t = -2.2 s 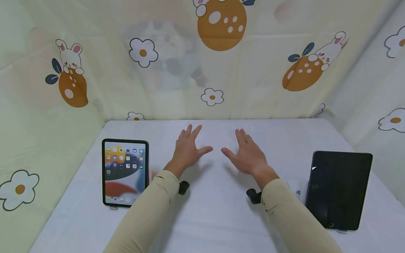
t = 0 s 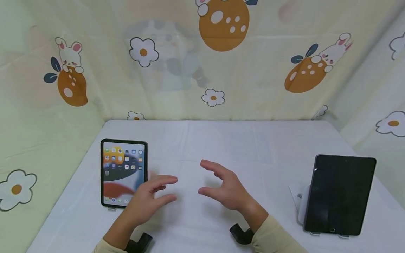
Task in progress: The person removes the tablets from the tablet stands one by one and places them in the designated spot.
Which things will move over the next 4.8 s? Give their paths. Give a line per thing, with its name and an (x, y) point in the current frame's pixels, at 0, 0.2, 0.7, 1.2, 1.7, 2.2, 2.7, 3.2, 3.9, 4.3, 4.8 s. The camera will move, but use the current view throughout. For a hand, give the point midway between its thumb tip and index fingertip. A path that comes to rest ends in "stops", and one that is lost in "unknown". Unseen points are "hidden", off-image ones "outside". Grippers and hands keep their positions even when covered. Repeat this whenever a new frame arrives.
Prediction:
small tablet with lit screen: (124, 174) (124, 174) (124, 174) (124, 174) (124, 174) (124, 174) (124, 174) (124, 174) (124, 173) (125, 171) (137, 167)
left hand: (187, 185) (173, 185) (134, 180) (108, 163) (117, 160) (124, 158) (127, 158) (128, 157) (127, 156) (127, 153) (134, 155)
right hand: (207, 174) (204, 175) (199, 175) (197, 168) (186, 161) (168, 160) (156, 159) (152, 158) (148, 155) (150, 151) (161, 147)

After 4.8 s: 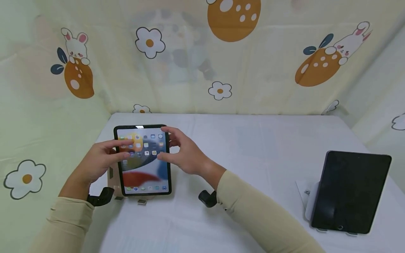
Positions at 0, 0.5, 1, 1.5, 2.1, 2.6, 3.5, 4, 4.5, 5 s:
small tablet with lit screen: (144, 160) (156, 162) (169, 164) (177, 168) (190, 167) (199, 170) (199, 178) stops
left hand: (141, 148) (153, 148) (165, 147) (175, 147) (189, 144) (196, 146) (199, 152) stops
right hand: (168, 141) (182, 140) (198, 143) (206, 146) (220, 146) (226, 148) (225, 154) (225, 154) (224, 156) (224, 157)

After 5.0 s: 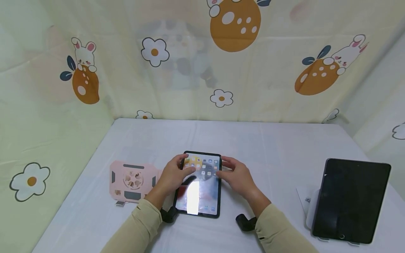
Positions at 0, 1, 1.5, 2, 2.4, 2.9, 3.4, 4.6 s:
left hand: (199, 160) (197, 161) (196, 161) (202, 155) (206, 151) (213, 150) (223, 152) (250, 164)
right hand: (225, 163) (219, 164) (217, 164) (221, 157) (224, 154) (234, 153) (244, 155) (305, 176)

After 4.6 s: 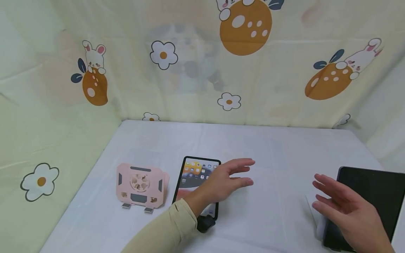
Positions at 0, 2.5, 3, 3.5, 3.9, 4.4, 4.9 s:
large black tablet: (367, 211) (367, 211) (367, 211) (367, 211) (365, 211) (366, 210) (355, 202)
left hand: (259, 170) (336, 181) (344, 183) (350, 188) (352, 190) (351, 187) (336, 172)

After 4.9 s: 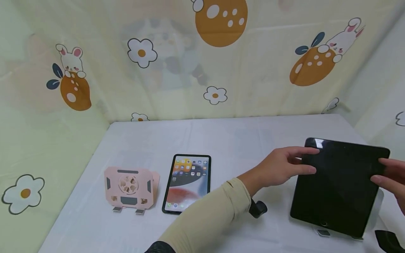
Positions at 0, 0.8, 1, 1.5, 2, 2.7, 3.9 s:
large black tablet: (340, 188) (307, 181) (299, 179) (279, 176) (262, 176) (246, 175) (235, 181)
left hand: (320, 160) (289, 153) (281, 152) (265, 150) (249, 149) (235, 150) (226, 156)

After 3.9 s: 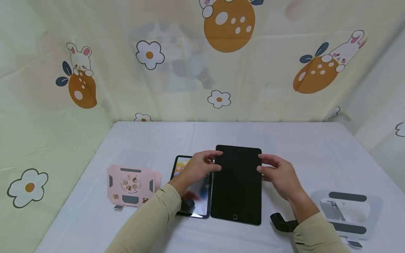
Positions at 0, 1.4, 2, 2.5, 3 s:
right hand: (263, 159) (261, 163) (260, 165) (258, 166) (257, 168)

